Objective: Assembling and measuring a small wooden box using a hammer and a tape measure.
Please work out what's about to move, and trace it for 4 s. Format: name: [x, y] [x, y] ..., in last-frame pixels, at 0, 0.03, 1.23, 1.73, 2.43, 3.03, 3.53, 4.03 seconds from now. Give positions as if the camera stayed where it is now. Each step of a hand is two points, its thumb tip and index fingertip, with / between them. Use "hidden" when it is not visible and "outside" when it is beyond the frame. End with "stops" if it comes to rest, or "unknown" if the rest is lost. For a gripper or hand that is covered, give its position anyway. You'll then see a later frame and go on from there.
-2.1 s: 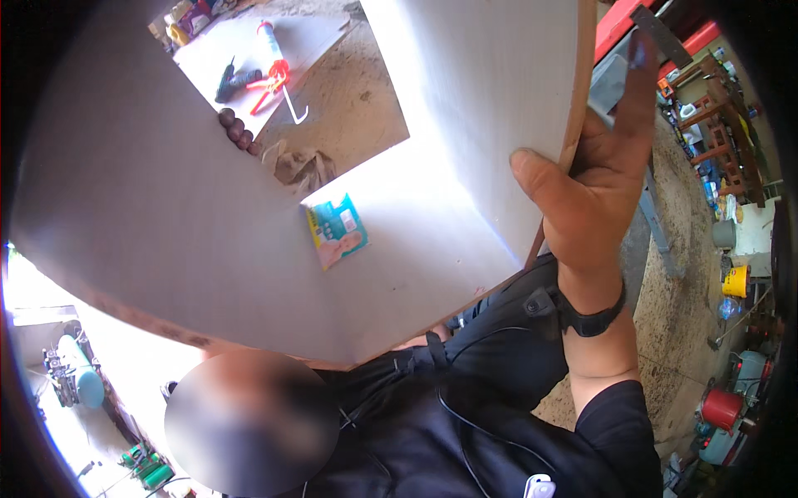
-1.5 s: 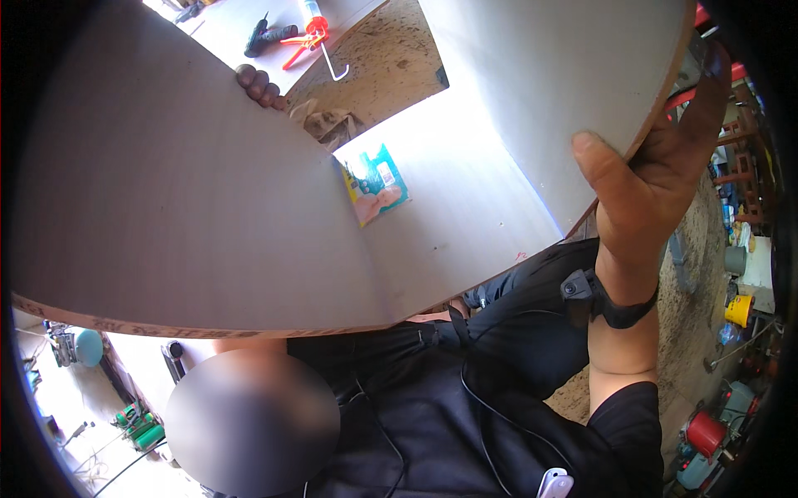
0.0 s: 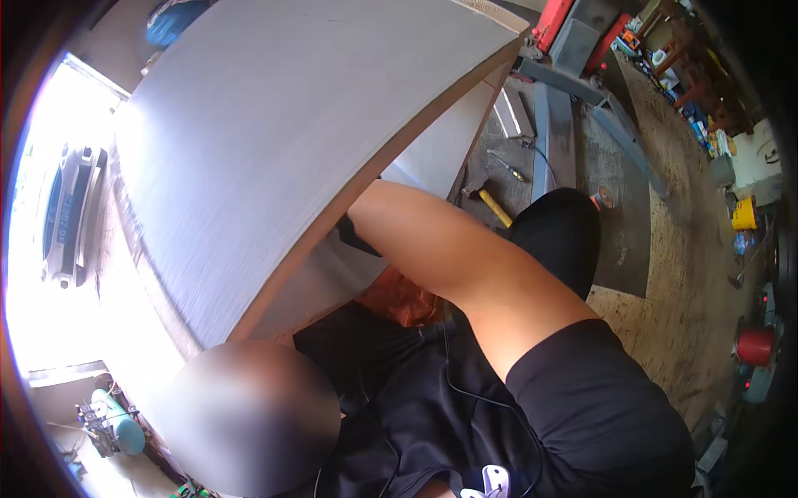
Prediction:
open wooden box frame: [318, 156] [319, 151] [273, 208] [265, 199] [255, 205] [248, 197] [237, 190] [261, 163]
left hand: [192, 126]/[200, 124] [194, 124]/[201, 122] [194, 182]/[200, 180] [188, 181]/[195, 173] [182, 186]/[189, 178] [164, 162]/[166, 153] [174, 202]/[182, 195] [200, 187]/[215, 180]
right hand: [295, 192]/[294, 185] [288, 190]/[293, 185] [413, 285]/[403, 282] [359, 213]/[335, 214] [425, 257]/[384, 241] [428, 262]/[404, 254] [459, 112]/[492, 46] [405, 113]/[426, 29]

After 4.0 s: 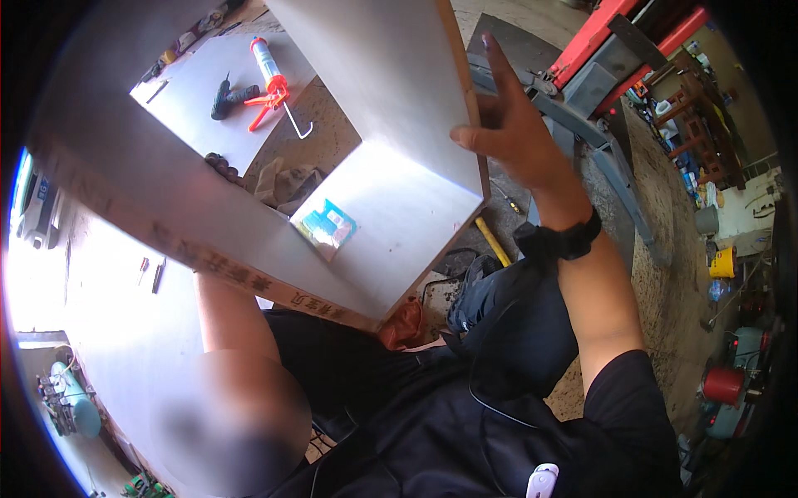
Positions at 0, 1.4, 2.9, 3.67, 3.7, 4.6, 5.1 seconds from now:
open wooden box frame: [274, 156] [332, 144] [393, 201] [394, 208] [395, 209] [395, 215] [395, 216]
left hand: [194, 169]/[212, 165] [304, 164]/[305, 160] [344, 220]/[345, 209] [356, 221]/[348, 190] [358, 221]/[349, 190] [350, 266]/[351, 271] [352, 274]/[356, 278]
right hand: [453, 136]/[485, 51] [486, 196]/[523, 94] [459, 197]/[467, 141] [443, 213]/[455, 175] [443, 213]/[456, 176] [454, 244]/[471, 215] [448, 247]/[466, 212]

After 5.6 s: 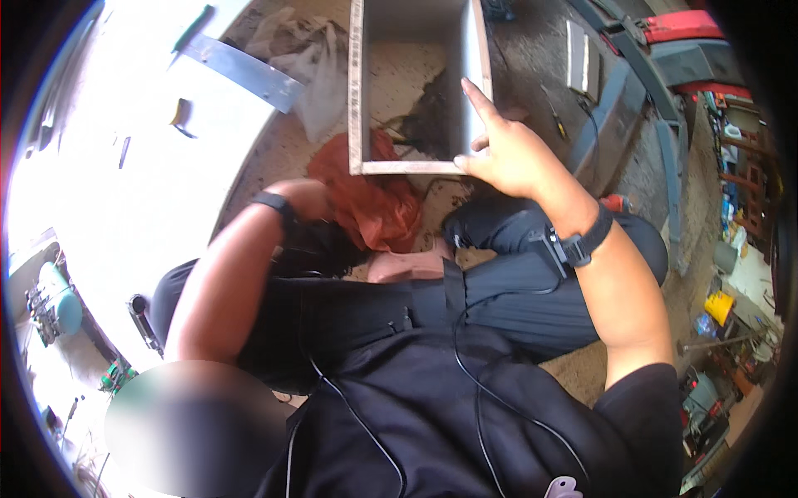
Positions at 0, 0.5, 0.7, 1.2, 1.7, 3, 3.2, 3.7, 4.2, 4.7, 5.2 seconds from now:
yellow tape measure: [180, 112] [180, 112] [173, 108] [347, 62] [455, 177] [436, 167] stops
left hand: [331, 221]/[331, 214] [243, 97]/[245, 99] [194, 106]/[181, 91] [334, 74]/[350, 33] [412, 177]/[415, 149] [350, 163]/[343, 164] stops
right hand: [465, 166]/[472, 85] [440, 135]/[458, 41] [446, 136]/[476, 42] [443, 59]/[458, 44] [456, 124]/[435, 108] [502, 165]/[516, 112] [502, 168]/[514, 116] [499, 166]/[508, 114] stops

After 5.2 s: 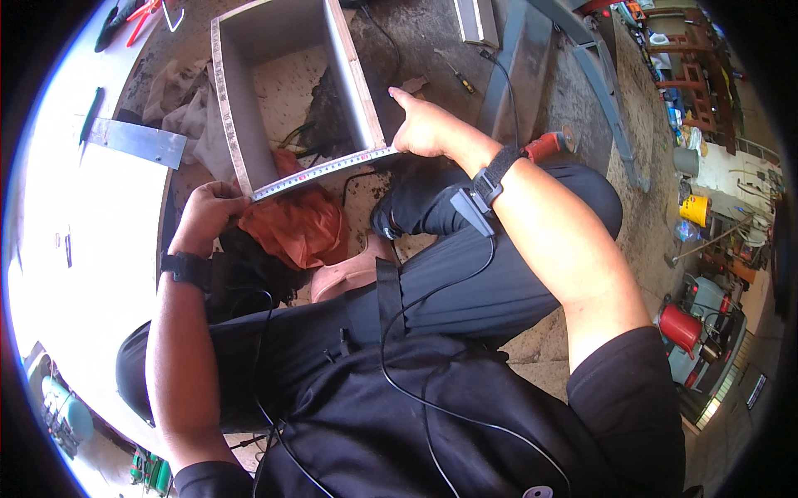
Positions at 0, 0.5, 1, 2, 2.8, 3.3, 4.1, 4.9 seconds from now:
yellow tape measure: [328, 168] [309, 144] [312, 127] [315, 121] outside outside outside [269, 68]
left hand: [245, 199]/[241, 197] [236, 181]/[234, 184] [236, 160]/[233, 163] [237, 160]/[234, 163] [210, 34]/[209, 37] [206, 40]/[206, 43] [202, 43]/[204, 44] [200, 138]/[203, 143]
right hand: [397, 147]/[398, 90] [396, 114]/[388, 60] [394, 105]/[388, 55] [394, 101]/[387, 54] outside outside outside [366, 37]/outside

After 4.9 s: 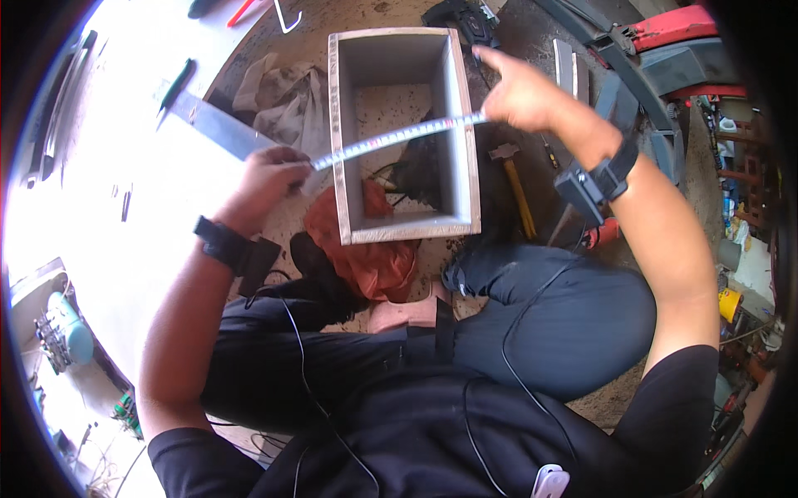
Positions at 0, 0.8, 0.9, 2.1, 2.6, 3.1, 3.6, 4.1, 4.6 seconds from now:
open wooden box frame: [401, 131] [401, 131] [401, 131] [401, 131] [401, 131] [401, 131] [401, 131] [401, 134] [402, 99]
yellow tape measure: [401, 134] [421, 223] [420, 223] [406, 181] [376, 210] [168, 193] [158, 250] stops
left hand: [308, 164]/[308, 167] [341, 224]/[335, 219] [340, 225]/[334, 219] [292, 180]/[289, 172] [325, 201]/[321, 193] [172, 186]/[161, 196] [347, 181]/[324, 178] [354, 173]/[339, 168] [337, 125]/[337, 117]
right hand: [486, 112]/[475, 54] [495, 206]/[496, 154] [495, 206]/[495, 154] [475, 159]/[487, 88] [350, 151]/[393, 99] [478, 107]/[508, 85] [477, 153]/[513, 131] [462, 171]/[493, 126] [463, 125]/[486, 77]

